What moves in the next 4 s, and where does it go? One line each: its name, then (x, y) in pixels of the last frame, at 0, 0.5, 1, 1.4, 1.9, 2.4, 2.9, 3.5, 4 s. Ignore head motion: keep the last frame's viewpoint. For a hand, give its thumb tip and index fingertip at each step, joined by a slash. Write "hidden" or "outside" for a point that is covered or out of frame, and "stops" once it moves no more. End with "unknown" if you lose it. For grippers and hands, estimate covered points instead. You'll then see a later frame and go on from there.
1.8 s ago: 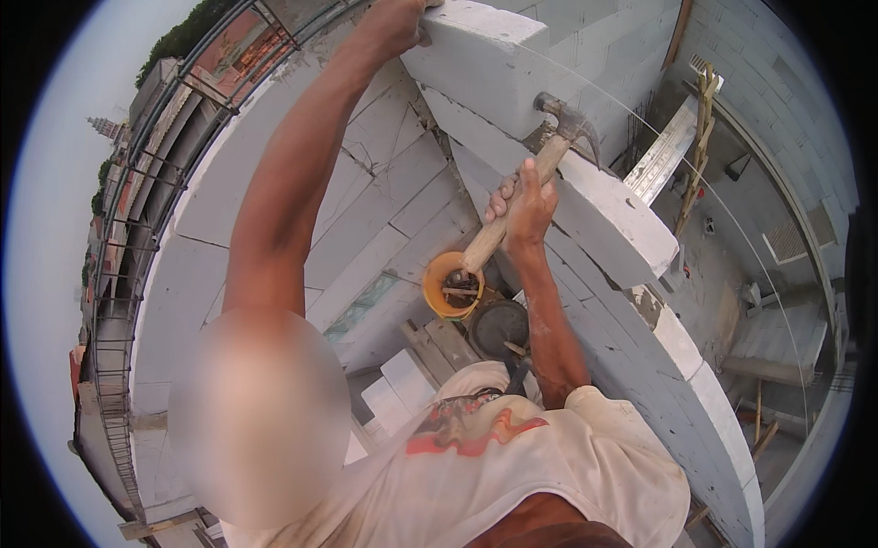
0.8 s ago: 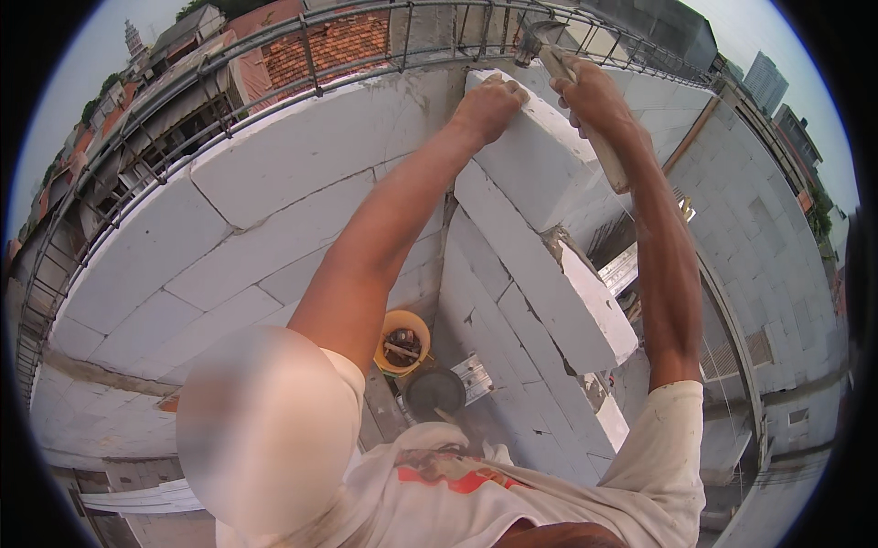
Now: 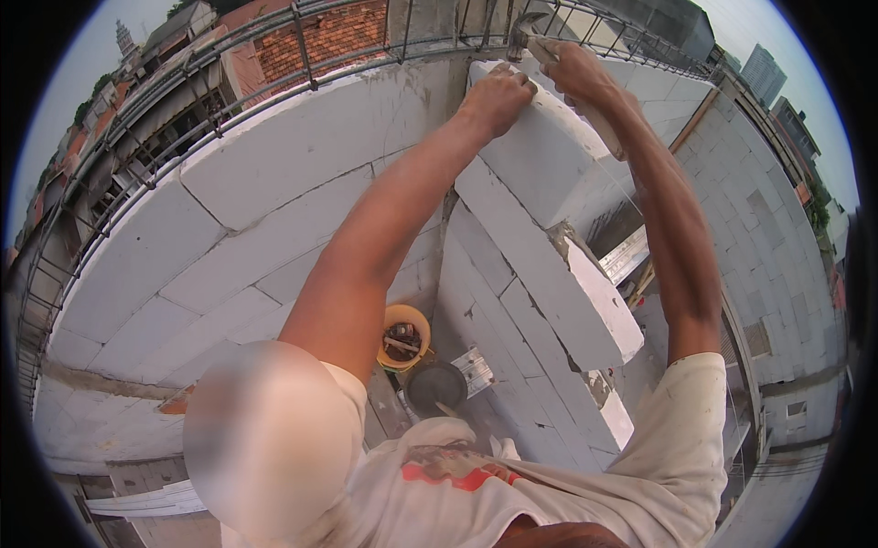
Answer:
claw hammer with wooden handle: (562, 71) (571, 90) (554, 267) (554, 249) (558, 273) (552, 272) (550, 263) (529, 400) (513, 463)
left hand: (512, 98)/(523, 93) (508, 100)/(524, 87) (493, 107)/(519, 88) (487, 106)/(519, 89) (487, 101)/(518, 87) (478, 97)/(497, 83) (492, 109)/(515, 87) (407, 427)/(388, 412) (419, 480)/(398, 468)
right hand: (546, 67)/(544, 49) (554, 73)/(565, 56) (534, 287)/(561, 262) (531, 261)/(569, 251) (532, 271)/(570, 260) (525, 274)/(563, 259) (529, 282)/(548, 266) (513, 466)/(516, 457) (511, 471)/(513, 474)

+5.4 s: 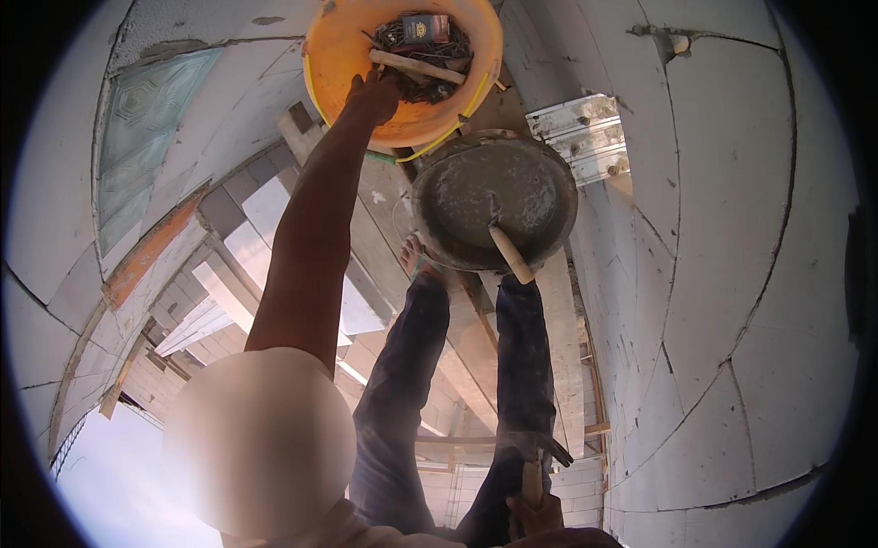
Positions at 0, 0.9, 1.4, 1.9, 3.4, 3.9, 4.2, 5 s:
claw hammer with wooden handle: (532, 479) (513, 458) outside hidden hidden hidden hidden hidden
left hand: (387, 99)/(391, 94) (384, 327)/(383, 288) unknown
right hand: (506, 499)/(511, 498) (489, 457)/(494, 457) outside outside unknown

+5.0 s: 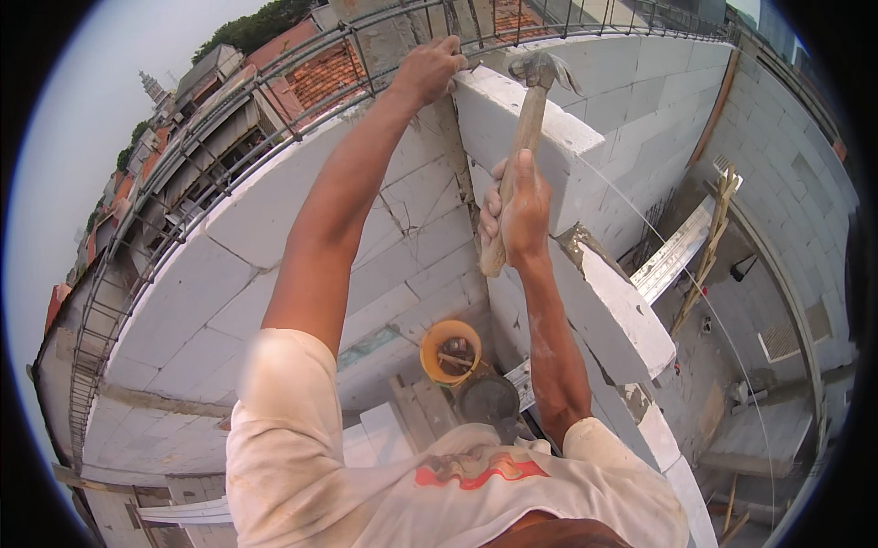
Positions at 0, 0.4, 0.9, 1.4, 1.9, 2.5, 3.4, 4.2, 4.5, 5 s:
claw hammer with wooden handle: (527, 134) (515, 121) (493, 97) (528, 89) (535, 81) (482, 105) (479, 96) (517, 397) (545, 451) (559, 476)
small metal nail: (464, 59) (463, 62) (463, 58) hidden hidden (471, 69) (463, 65) (450, 77) hidden hidden
left hand: (444, 76)/(462, 67) (448, 78)/(451, 72) (451, 71)/(456, 75) (453, 73)/(460, 73) (458, 68)/(464, 69) (454, 70)/(459, 71) (453, 71)/(459, 70) (442, 82)/(449, 72) (425, 81)/(453, 64) (432, 232)/(437, 207)
right hand: (532, 153)/(499, 177) (522, 137)/(491, 164) (499, 109)/(474, 138) (519, 106)/(483, 126) (511, 92)/(480, 117) (489, 93)/(468, 130) (490, 91)/(469, 126) (506, 413)/(514, 416) (537, 464)/(548, 468) (547, 485)/(552, 492)

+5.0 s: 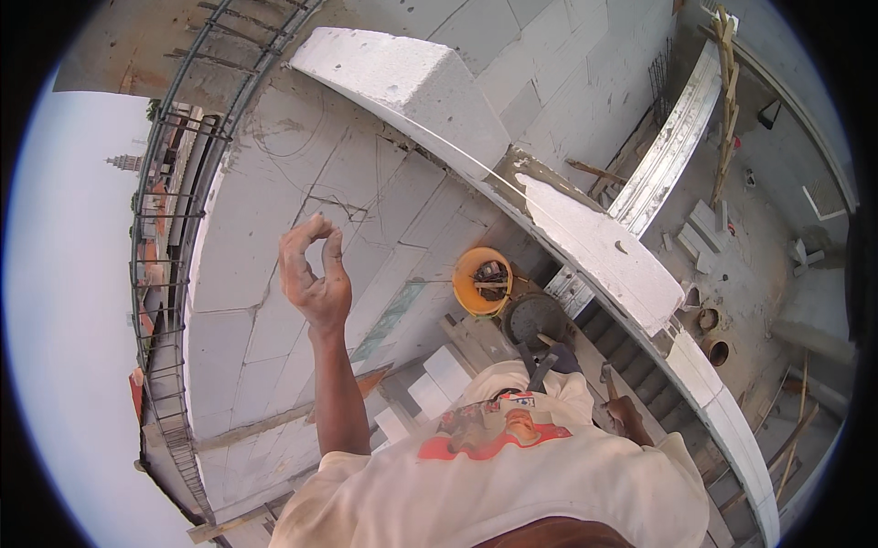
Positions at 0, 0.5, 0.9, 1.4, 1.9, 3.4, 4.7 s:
claw hammer with wooden handle: (612, 393) (607, 417) (603, 436) (597, 460) (731, 499) (762, 486) hidden
left hand: (341, 235)/(328, 215) (492, 394)/(484, 383) (493, 411)/(492, 394) (476, 404)/(480, 385) (497, 401)/(493, 385) (503, 402)/(500, 390) (525, 433)/(509, 429)
right hand: (600, 406)/(607, 412) (605, 395)/(613, 400) (593, 425)/(603, 428) (582, 462)/(582, 469) (721, 510)/(711, 513) (773, 489)/(766, 504) (549, 341)/(556, 332)

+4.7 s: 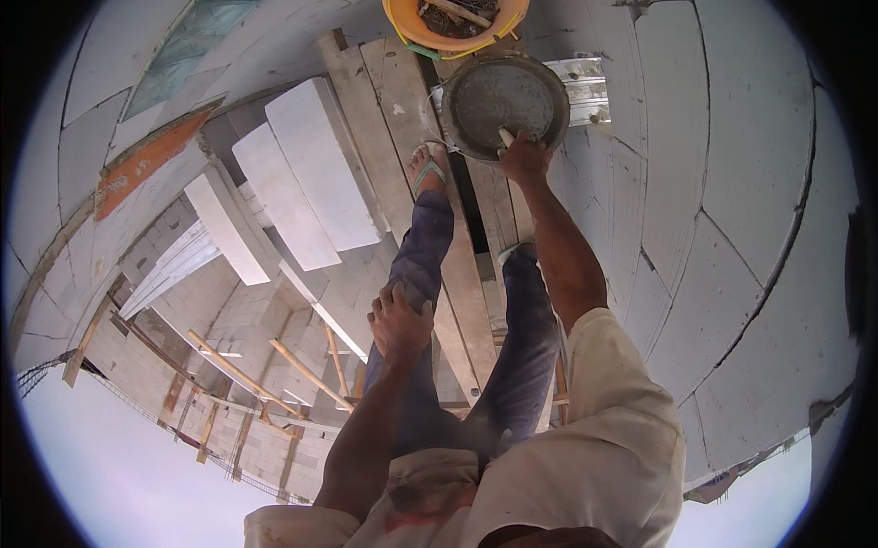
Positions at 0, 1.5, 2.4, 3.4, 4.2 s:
mortar trowel with wooden handle: (506, 136) (534, 159) (544, 133) (652, 410) (652, 438)
left hand: (426, 305)/(398, 284) (420, 310)/(394, 287) (423, 310)/(396, 287) (365, 236)/(357, 203) (350, 226)/(351, 215)
right hand: (507, 151)/(521, 142) (535, 189)/(547, 182) (536, 146)/(547, 138) (624, 415)/(598, 405) (634, 422)/(633, 427)

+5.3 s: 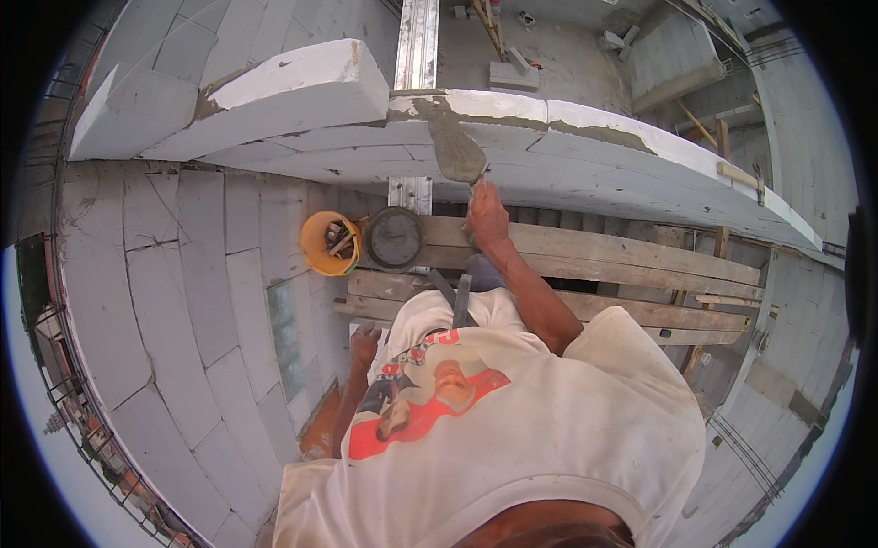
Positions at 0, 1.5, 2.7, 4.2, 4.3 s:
mortar trowel with wooden handle: (468, 167) (422, 242) (584, 128) (683, 146) (682, 150)
left hand: (380, 329)/(375, 326) (468, 329)/(448, 349) (386, 302)/(387, 306) (404, 319)/(402, 315) (404, 320)/(402, 315)
right hand: (471, 198)/(479, 185) (431, 250)/(440, 245) (592, 163)/(597, 153) (690, 138)/(693, 159) (690, 144)/(693, 165)

